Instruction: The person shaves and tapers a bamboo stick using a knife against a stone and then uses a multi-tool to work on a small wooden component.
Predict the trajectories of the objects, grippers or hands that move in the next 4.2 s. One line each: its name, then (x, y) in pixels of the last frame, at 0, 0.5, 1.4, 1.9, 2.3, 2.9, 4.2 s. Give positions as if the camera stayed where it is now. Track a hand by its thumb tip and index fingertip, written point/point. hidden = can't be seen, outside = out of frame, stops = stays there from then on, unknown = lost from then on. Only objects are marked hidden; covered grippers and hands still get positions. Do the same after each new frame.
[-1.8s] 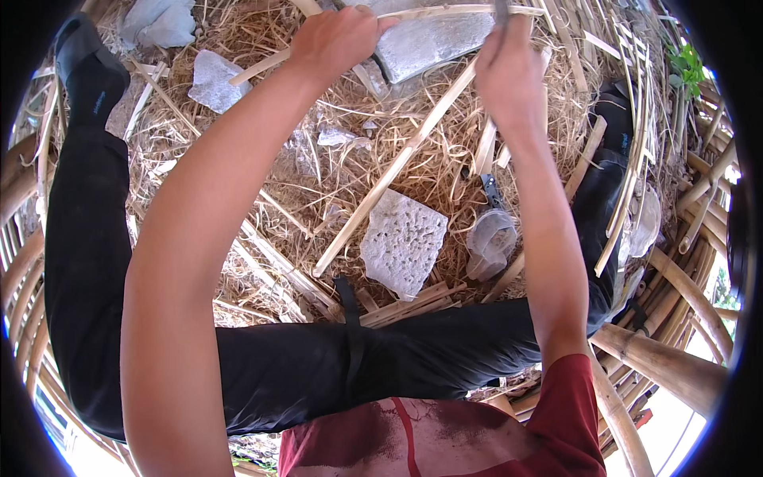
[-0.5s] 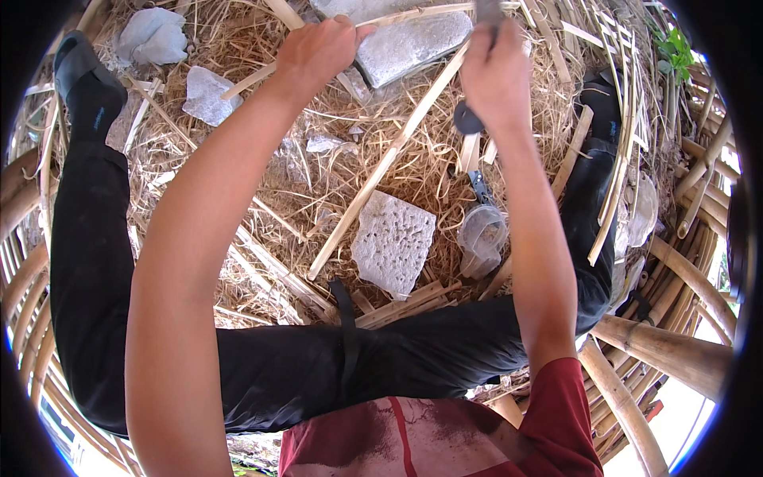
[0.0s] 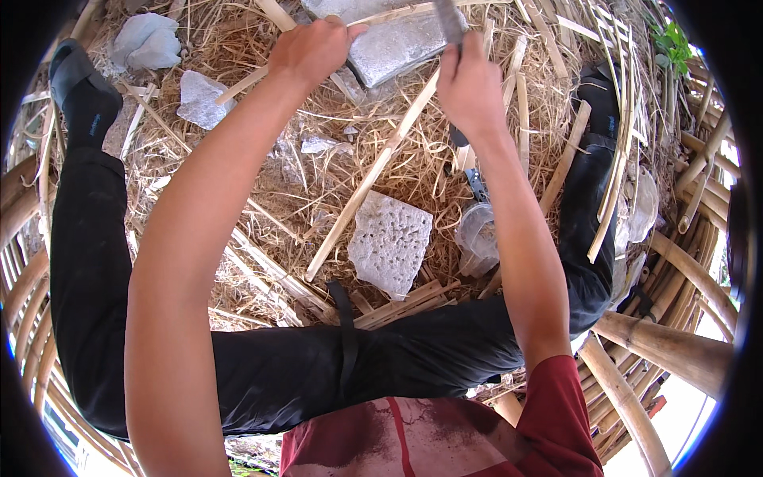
large knife with dark handle: (451, 26) (461, 37) (494, 50) (460, 56) (446, 33) (436, 38) (440, 47)
flat bamboo strip: (358, 24) (359, 24) (356, 21) (353, 50) (356, 50) (355, 50) (353, 42)
left hand: (366, 25)/(329, 39) (367, 26)/(330, 41) (360, 21)/(325, 38) (339, 73)/(322, 59) (328, 81)/(322, 78) (322, 75)/(323, 70) (327, 67)/(326, 66)
right hand: (454, 49)/(463, 51) (456, 60)/(466, 67) (472, 74)/(481, 82) (459, 92)/(468, 96) (444, 56)/(455, 59) (437, 60)/(448, 63) (445, 55)/(451, 58)

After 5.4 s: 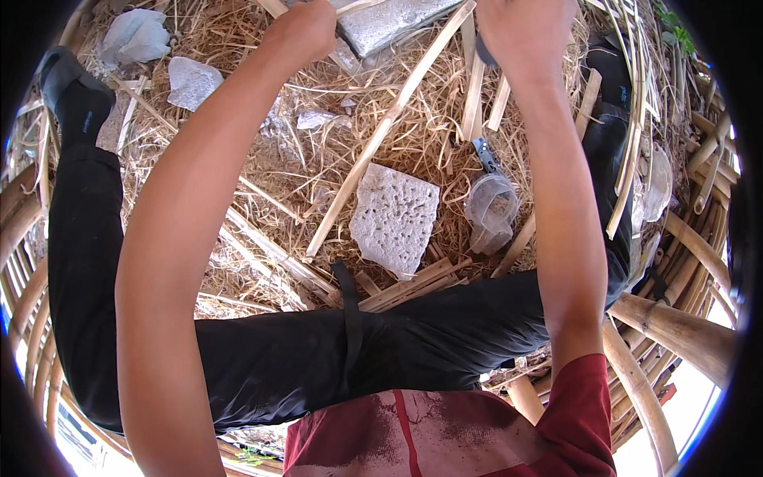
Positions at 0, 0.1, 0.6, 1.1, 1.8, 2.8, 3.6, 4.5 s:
large knife with dark handle: (484, 45) (478, 42) (436, 9) (449, 4) (469, 6) (434, 13) hidden (483, 5)
flat bamboo strip: (346, 10) (346, 10) (353, 6) (352, 5) (354, 6) (354, 6) (351, 3) (322, 49)
left hand: (322, 35)/(316, 33) (322, 35)/(315, 32) (331, 38)/(318, 32) (327, 38)/(320, 34) (328, 37)/(320, 31) (329, 34)/(325, 31) (327, 36)/(318, 29) (352, 33)/(336, 48)
right hand: outside outside (444, 25)/(447, 27) (448, 15)/(459, 10) outside (433, 27)/(446, 33) outside (485, 51)/(491, 57)

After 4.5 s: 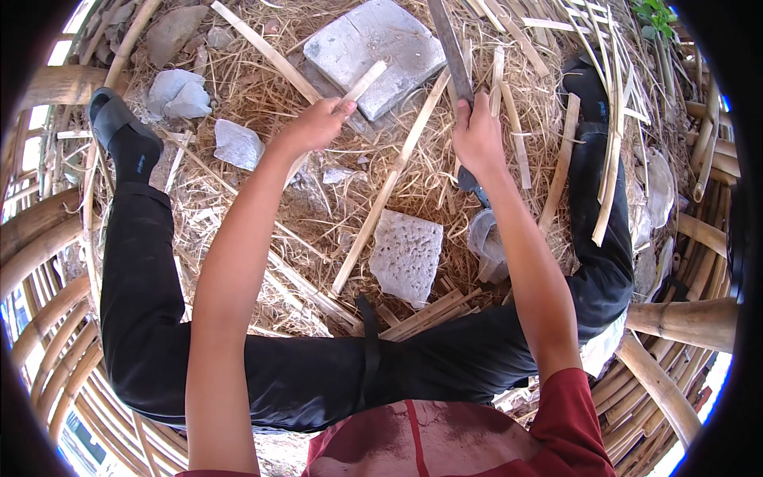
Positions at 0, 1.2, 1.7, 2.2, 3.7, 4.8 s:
large knife with dark handle: (454, 60) (399, 57) (399, 56) (379, 64) (382, 71) (367, 75)
flat bamboo strip: (334, 117) (319, 115) (323, 121) (323, 124) (327, 118) (315, 139)
left hand: (356, 102)/(345, 115) (347, 106)/(336, 112) (348, 112)/(335, 123) (343, 117)/(329, 132) (349, 121)/(336, 129) (332, 131)/(323, 137)
right hand: (461, 101)/(469, 105) (407, 88)/(419, 91) (408, 87)/(420, 90) (396, 93)/(407, 95) (398, 95)/(408, 102) (390, 101)/(400, 106)

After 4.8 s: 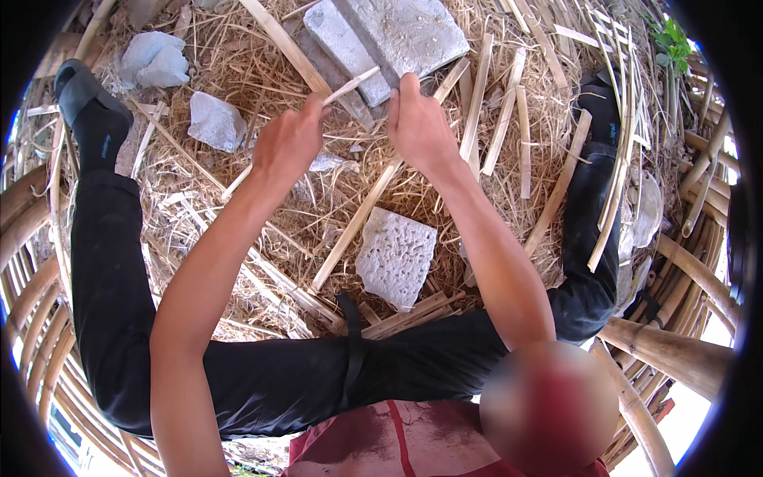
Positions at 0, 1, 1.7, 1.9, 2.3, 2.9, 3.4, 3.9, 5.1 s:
large knife with dark handle: (376, 54) (395, 46) (408, 52) (405, 57) (417, 50) (410, 46) (419, 48) (541, 46) (548, 92)
flat bamboo strip: (304, 119) (302, 118) (298, 104) (302, 108) (304, 113) (301, 116) (302, 112) (310, 90) (213, 67)
left hand: (324, 112)/(313, 118) (315, 117)/(310, 115) (321, 102)/(312, 97) (324, 107)/(319, 96) (328, 109)/(322, 92) (328, 108)/(323, 92) (331, 109)/(322, 92) (345, 96)/(338, 70) (237, 12)/(287, 44)
right hand: (398, 88)/(408, 94) (393, 87)/(403, 95) (415, 94)/(428, 96) (409, 92)/(424, 95) (408, 88)/(422, 91) (408, 82)/(420, 90) (414, 81)/(426, 87) (525, 108)/(541, 108) (471, 124)/(481, 124)

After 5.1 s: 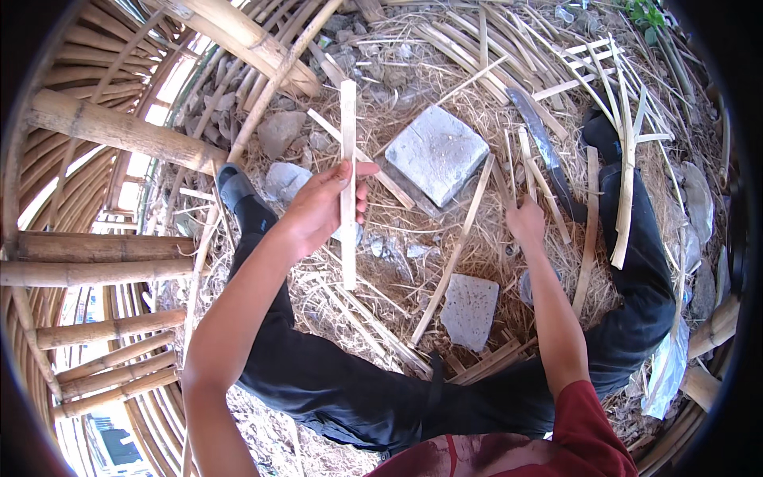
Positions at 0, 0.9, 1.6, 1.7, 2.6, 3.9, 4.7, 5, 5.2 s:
flat bamboo strip: (348, 185) (415, 229) (444, 186) (448, 190) (453, 224) (450, 231) (458, 223) stops
flat bamboo strip: (513, 176) (438, 211) (482, 215) (482, 216) (472, 229) (468, 237) (481, 228) stops
left hand: (354, 164)/(376, 175) (436, 190)/(439, 194) (450, 212)/(451, 191) (452, 219)/(454, 197) (466, 222)/(460, 209) (469, 222)/(462, 215) (473, 244)/(476, 216) stops
right hand: (513, 202)/(525, 200) (433, 239)/(429, 228) (471, 227)/(460, 219) (471, 229)/(460, 221) (471, 225)/(459, 214) (468, 223)/(457, 217) (476, 238)/(465, 219) stops

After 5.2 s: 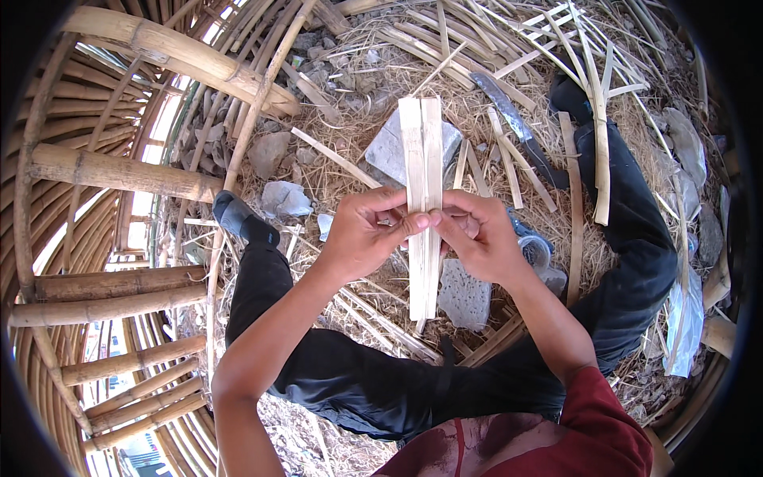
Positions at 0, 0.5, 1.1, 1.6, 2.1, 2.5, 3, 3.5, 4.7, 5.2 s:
flat bamboo strip: (415, 210) (418, 213) (423, 194) (456, 177) (475, 184) (482, 187) (483, 185) (475, 186) (522, 161) (517, 160)
flat bamboo strip: (433, 210) (434, 214) (444, 195) (478, 180) (496, 187) (501, 191) (503, 190) (495, 191) (527, 157) (521, 157)
left hand: (431, 223)/(433, 198) (430, 212)/(432, 193) (424, 205)/(415, 168) (426, 251)/(430, 234) (435, 279)/(456, 258) (431, 275)/(460, 281) (424, 280)/(458, 288) (422, 279)/(459, 284) (453, 429)/(457, 379) (446, 402)/(447, 390)
right hand: (435, 219)/(422, 204) (435, 211)/(419, 200) (433, 217)/(431, 175) (470, 206)/(452, 175) (446, 272)/(429, 245) (443, 283)/(431, 260) (444, 294)/(426, 260) (439, 288)/(424, 259) (537, 176)/(543, 162) (529, 175)/(534, 162)

